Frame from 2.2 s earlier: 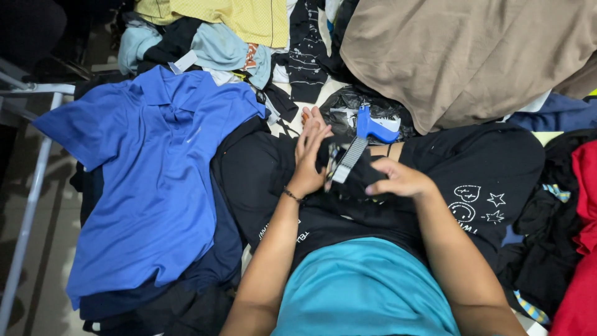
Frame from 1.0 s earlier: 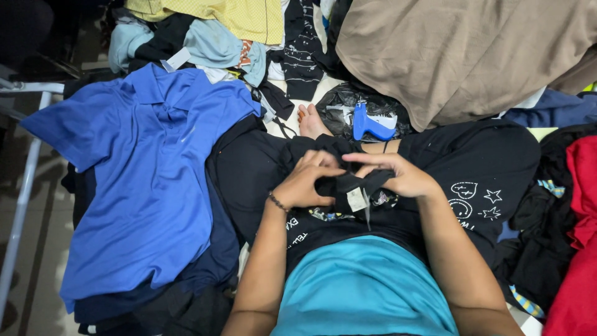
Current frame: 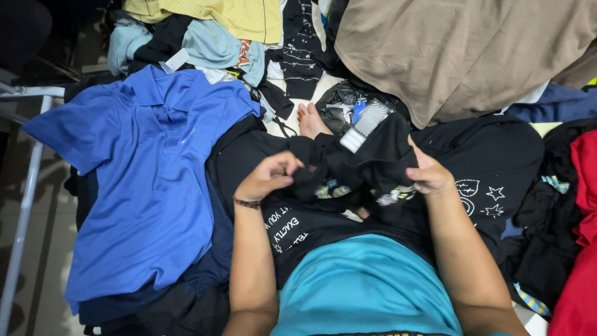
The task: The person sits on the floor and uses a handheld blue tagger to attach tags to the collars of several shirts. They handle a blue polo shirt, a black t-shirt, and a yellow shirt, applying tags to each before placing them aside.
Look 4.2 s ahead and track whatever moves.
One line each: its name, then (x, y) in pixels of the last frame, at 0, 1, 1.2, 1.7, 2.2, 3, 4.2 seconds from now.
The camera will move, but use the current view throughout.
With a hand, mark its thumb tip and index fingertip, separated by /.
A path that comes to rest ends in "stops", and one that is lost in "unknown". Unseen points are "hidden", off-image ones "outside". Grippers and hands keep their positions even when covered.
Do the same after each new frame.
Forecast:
black t-shirt with cartoon print: (353, 173) (353, 181) (347, 178) (329, 180) (228, 179) (177, 135) (147, 140)
left hand: (291, 178)/(293, 170) (317, 198)/(324, 174) (294, 215)/(292, 177) (273, 154)/(279, 147) (119, 195)/(123, 190) (21, 88)/(25, 112) (57, 214)/(61, 205)
right hand: (404, 173)/(400, 128) (372, 160)/(369, 148) (378, 153)/(371, 149) (361, 152)/(361, 141) (259, 159)/(249, 144) (151, 91)/(162, 60) (207, 87)/(197, 77)

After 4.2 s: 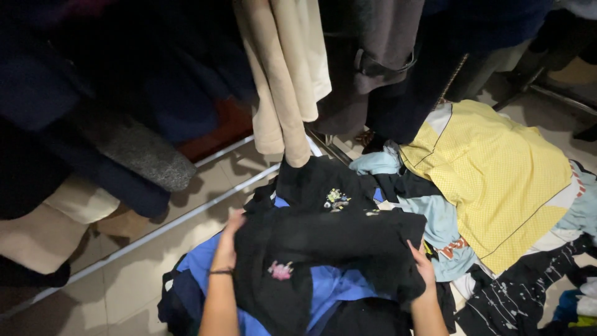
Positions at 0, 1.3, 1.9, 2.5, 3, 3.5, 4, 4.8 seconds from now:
black t-shirt with cartoon print: (326, 238) (327, 246) (311, 258) (312, 255) (307, 246) (302, 248) (298, 252) (294, 259)
left hand: (242, 223)/(248, 216) (248, 294)/(268, 291) (251, 254)/(247, 253) (252, 261)/(252, 258) (230, 269)/(231, 255) (186, 256)/(181, 239) (256, 273)/(227, 258) (375, 322)/(354, 287)
right hand: (402, 252)/(401, 237) (403, 268)/(396, 262) (341, 253)/(338, 243) (328, 207)/(335, 182) (323, 199)/(330, 177) (327, 195)/(331, 184) (327, 237)/(324, 212) (423, 331)/(412, 314)

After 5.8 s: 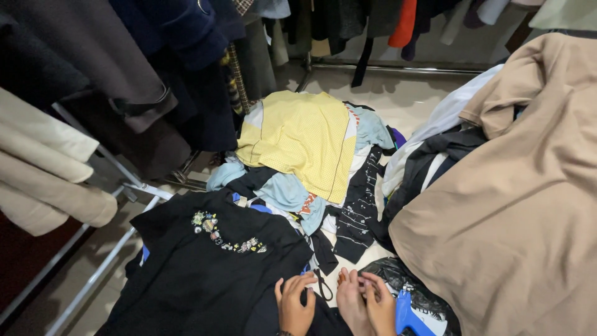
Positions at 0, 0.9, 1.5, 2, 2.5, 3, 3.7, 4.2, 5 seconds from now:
yellow patterned shirt: (300, 135) (300, 135) (296, 135) (300, 153) (317, 270) (319, 303) (327, 324) (336, 327) (328, 329)
left hand: (309, 291)/(318, 283) (289, 192)/(290, 181) (289, 202)/(287, 185) (300, 199)/(298, 194) outside (316, 335)/(318, 319) outside outside outside
right hand: (367, 282)/(362, 275) (340, 191)/(342, 185) (321, 184)/(323, 185) (313, 233)/(312, 240) (328, 248)/(327, 238) outside/(366, 331) outside outside (382, 313)/(388, 309)

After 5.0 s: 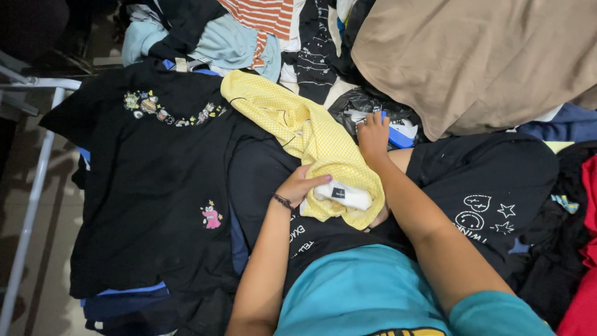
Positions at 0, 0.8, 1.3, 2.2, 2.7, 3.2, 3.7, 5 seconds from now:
yellow patterned shirt: (315, 145) (308, 137) stops
striped paper hang tag: hidden hidden hidden (367, 163) (356, 197) (351, 198) (348, 195) (347, 184)
left hand: (334, 178)/(334, 168) (312, 157)/(308, 144) (327, 176)/(318, 148) (332, 170)/(322, 147) (337, 176)/(324, 150) (338, 178)/(327, 152) (339, 178)/(327, 153) (341, 173)/(332, 155)
right hand: (357, 132)/(362, 126) (361, 123)/(361, 127) (359, 125)/(360, 129) (373, 141)/(359, 139) (340, 176)/(337, 165) (343, 173)/(340, 165) (341, 170)/(339, 163) (348, 168)/(345, 159)

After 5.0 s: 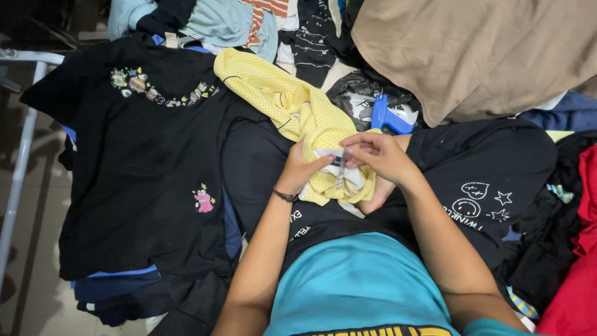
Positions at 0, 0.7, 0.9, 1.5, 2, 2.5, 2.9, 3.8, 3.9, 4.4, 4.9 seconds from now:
blue tagging gun: (386, 118) (386, 118) (386, 118) (381, 111) (386, 129) (369, 158) (371, 155) (357, 159) stops
striped paper hang tag: (343, 170) (332, 167) (329, 162) (326, 161) (324, 156) (326, 157) (337, 153) (339, 165) (338, 165) (345, 168) (345, 168)
left hand: (338, 159)/(329, 139) (340, 163)/(329, 134) (333, 153)/(322, 133) (328, 151)/(317, 130) (325, 145)/(309, 125) (329, 146)/(311, 123) (321, 140)/(309, 125) (332, 146)/(322, 128) stops
right hand: (345, 154)/(342, 144) (346, 157)/(348, 147) (364, 130)/(366, 122) (384, 128)/(394, 106) (363, 128)/(369, 129) (338, 157)/(348, 167) (348, 149)/(352, 154) (345, 154)/(354, 147) (344, 155)/(354, 148) (345, 155)/(352, 148) (344, 156)/(346, 153)

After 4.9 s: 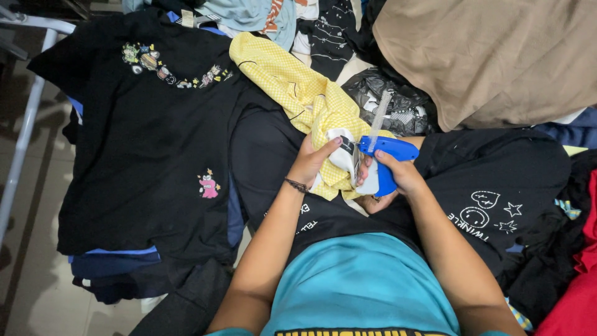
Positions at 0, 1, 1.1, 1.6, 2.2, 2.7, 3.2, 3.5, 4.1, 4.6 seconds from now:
blue tagging gun: (385, 156) (375, 162) (375, 165) (378, 160) (378, 159) (382, 159) (384, 162) (381, 165) (374, 163) (374, 163)
striped paper hang tag: (355, 166) (347, 166) (349, 170) (349, 167) (349, 169) (350, 170) (350, 173) (349, 178) (344, 175) (348, 178)
left hand: (343, 140)/(339, 124) (339, 144)/(339, 134) (339, 143)/(337, 132) (348, 143)/(344, 133) (348, 146)/(346, 137) (339, 144)/(310, 113) (350, 153)/(346, 148) (349, 159)/(342, 155) (342, 155)/(338, 150) (344, 154)/(339, 149)
right hand: (356, 154)/(357, 151) (361, 156)/(358, 165) (354, 162)/(356, 162) (344, 155)/(352, 154) (351, 155)/(356, 152) (357, 158)/(360, 153) (356, 163)/(357, 160) (351, 170)/(355, 172) (346, 162)/(353, 161) (359, 160)/(361, 174)

